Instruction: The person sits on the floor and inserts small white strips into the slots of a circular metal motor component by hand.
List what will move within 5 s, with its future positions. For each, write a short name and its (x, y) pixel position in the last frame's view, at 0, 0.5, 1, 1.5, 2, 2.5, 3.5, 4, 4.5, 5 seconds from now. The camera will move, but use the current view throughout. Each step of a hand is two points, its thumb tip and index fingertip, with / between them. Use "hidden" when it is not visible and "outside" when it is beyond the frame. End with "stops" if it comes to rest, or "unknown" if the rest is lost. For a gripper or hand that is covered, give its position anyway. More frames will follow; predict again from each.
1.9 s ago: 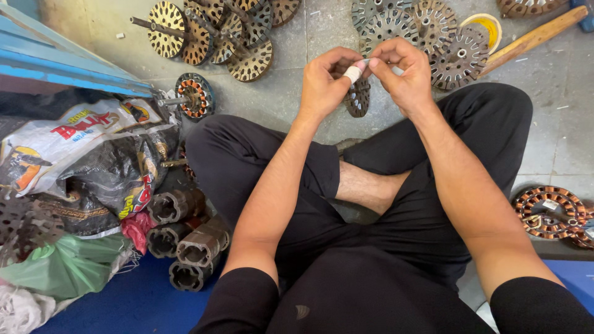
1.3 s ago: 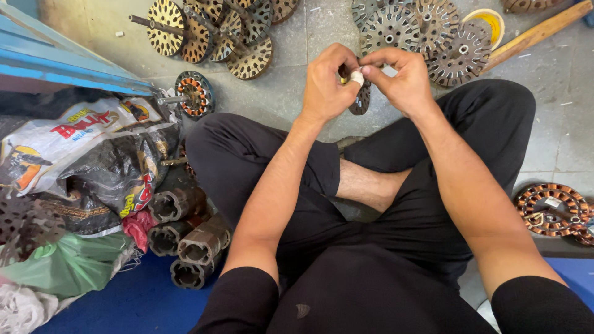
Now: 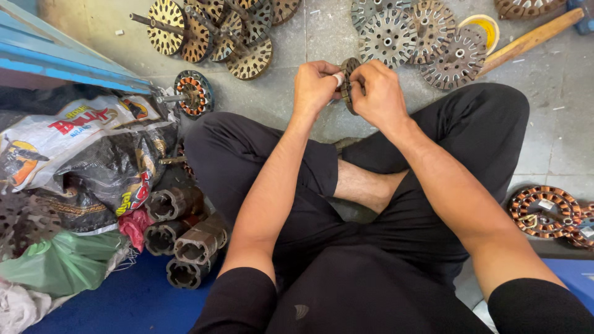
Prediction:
dark slotted metal stator core: (351, 85) (352, 87) (352, 87) (364, 86) (374, 86) (366, 85) (361, 96) (357, 96) (358, 95) (358, 91)
small white strip: hidden hidden hidden hidden hidden hidden (381, 77) (375, 65) (375, 64) (367, 72)
left hand: (341, 73)/(340, 71) (336, 84)/(341, 71) (340, 84)/(342, 72) (354, 89)/(358, 71) (362, 86)/(366, 66) (356, 80)/(358, 68) (371, 79)/(373, 63) (370, 70)/(369, 65) (370, 68)/(369, 65) (360, 79)/(359, 73)
right hand: (356, 84)/(354, 78) (356, 86)/(357, 80) (356, 85)/(356, 80) (372, 86)/(370, 79) (382, 84)/(383, 79) (376, 87)/(374, 80) (388, 85)/(390, 81) (383, 67)/(386, 62) (379, 66)/(384, 61) (372, 73)/(372, 64)

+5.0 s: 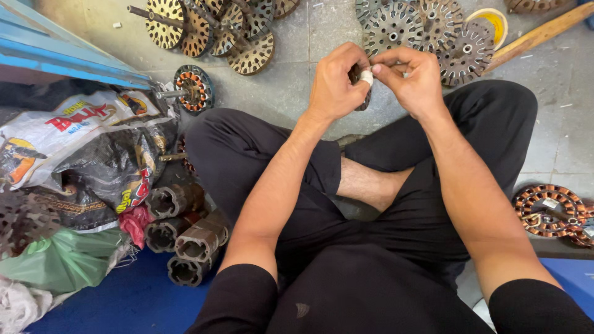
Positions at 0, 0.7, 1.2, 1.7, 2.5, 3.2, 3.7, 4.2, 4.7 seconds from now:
small white strip: (371, 68) (356, 74) (357, 76) (356, 80) hidden hidden hidden hidden hidden
left hand: (364, 74)/(363, 69) (349, 66)/(342, 61) (344, 68)/(344, 65) (339, 83)/(343, 66) (345, 80)/(342, 67) (340, 81)/(342, 67) (357, 67)/(363, 57) (375, 81)/(375, 75) (373, 71)/(374, 66)
right hand: (376, 69)/(376, 59) (362, 77)/(362, 68) (362, 83)/(364, 70) (360, 82)/(361, 76) (361, 82)/(359, 77) (359, 84)/(358, 77) (390, 43)/(365, 52) (406, 33)/(363, 46) (400, 37)/(370, 42)

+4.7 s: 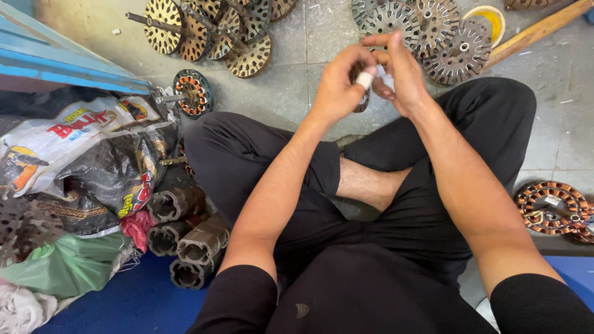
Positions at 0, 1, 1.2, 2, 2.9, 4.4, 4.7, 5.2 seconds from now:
dark slotted metal stator core: (360, 91) (360, 93) (362, 92) (354, 82) (354, 79) (352, 79) (369, 76) (378, 77)
small white strip: (380, 71) (370, 59) (364, 64) (358, 72) (353, 75) (352, 78) hidden hidden
left hand: (371, 72)/(371, 66) (359, 67)/(363, 58) (358, 72)/(357, 65) (348, 66)/(345, 66) (339, 70)/(340, 66) (336, 79)/(341, 66) (356, 77)/(359, 60) (368, 77)/(370, 60)
right hand: (396, 37)/(367, 43) (373, 62)/(378, 56) (369, 68)/(372, 61) (363, 75)/(363, 67) (360, 81)/(361, 67) (358, 79)/(356, 72) (377, 74)/(376, 69) (386, 77)/(388, 69)

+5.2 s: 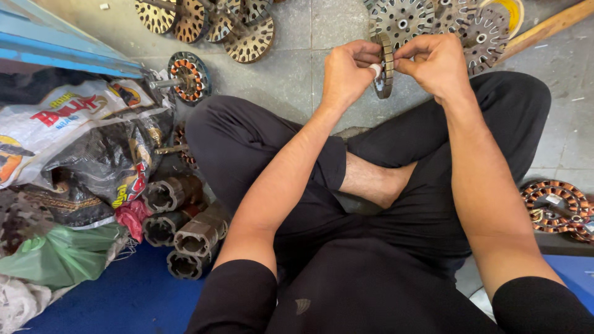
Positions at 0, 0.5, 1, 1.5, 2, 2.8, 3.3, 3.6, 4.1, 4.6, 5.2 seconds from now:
dark slotted metal stator core: (385, 66) (382, 66) (373, 67) (361, 69) (364, 62) (368, 70) (369, 67) (370, 67) (359, 65) stops
small white strip: hidden hidden hidden hidden hidden (375, 39) (375, 50) (371, 52) (365, 52) hidden hidden
left hand: (375, 66)/(378, 47) (374, 66)/(376, 48) (362, 67)/(365, 50) (338, 64)/(344, 42) (386, 75)/(390, 66) (367, 42)/(369, 34) (367, 54)/(367, 51) (365, 58)/(365, 53) (353, 52)/(346, 47) (348, 58)/(345, 50) (344, 66)/(346, 49)
right hand: (393, 67)/(396, 59) (391, 66)/(394, 59) (380, 65)/(381, 60) (390, 35)/(375, 47) (414, 16)/(366, 36) (380, 43)/(383, 38) (378, 50)/(381, 48) (376, 52)/(376, 43) (370, 56)/(371, 47) (363, 61)/(363, 55) (365, 65)/(365, 57)

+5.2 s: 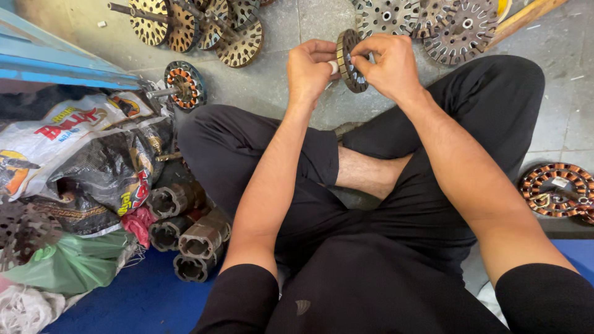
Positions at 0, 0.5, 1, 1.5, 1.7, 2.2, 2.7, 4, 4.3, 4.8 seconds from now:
dark slotted metal stator core: (350, 61) (350, 62) (350, 61) (352, 62) (366, 60) (375, 64) (385, 62) (357, 64) (364, 65) (359, 68)
left hand: (335, 63)/(336, 46) (334, 60)/(338, 47) (331, 59)/(337, 45) (337, 60)/(341, 47) (355, 62)/(359, 46) (368, 61)/(368, 47) (375, 62)/(379, 45) (347, 53)/(352, 23) (378, 72)/(383, 59) (362, 39)/(360, 36)
right hand: (355, 60)/(355, 53) (354, 59)/(354, 52) (354, 61)/(354, 54) (359, 61)/(357, 53) (373, 61)/(373, 54) (384, 63)/(385, 58) (399, 60)/(399, 55) (401, 8)/(367, 40) (401, 7)/(362, 37) (372, 38)/(374, 33)

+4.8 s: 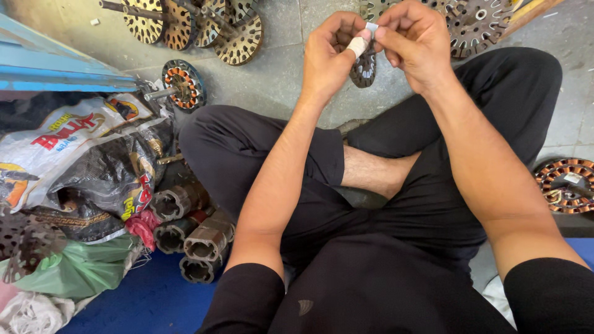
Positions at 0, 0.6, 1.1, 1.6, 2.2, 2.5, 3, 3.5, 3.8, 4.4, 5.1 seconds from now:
small white strip: (371, 29) (375, 34) (373, 25) (356, 48) (358, 50) (357, 54) hidden hidden hidden hidden hidden
left hand: (367, 33)/(365, 29) (367, 39)/(368, 36) (361, 34)/(358, 24) (344, 42)/(347, 40) (340, 45)/(345, 37) (340, 58)/(345, 40) (336, 57)/(342, 40) (338, 54)/(343, 37) (339, 54)/(345, 37) (335, 56)/(344, 29) (371, 48)/(369, 41)
right hand: (378, 32)/(381, 27) (379, 34)/(383, 36) (379, 34)/(380, 20) (362, 50)/(363, 42) (364, 53)/(367, 46) (362, 54)/(363, 50) (361, 56)/(361, 48) (360, 56)/(361, 48) (362, 55)/(363, 49) (370, 50)/(361, 50) (403, 3)/(366, 28)

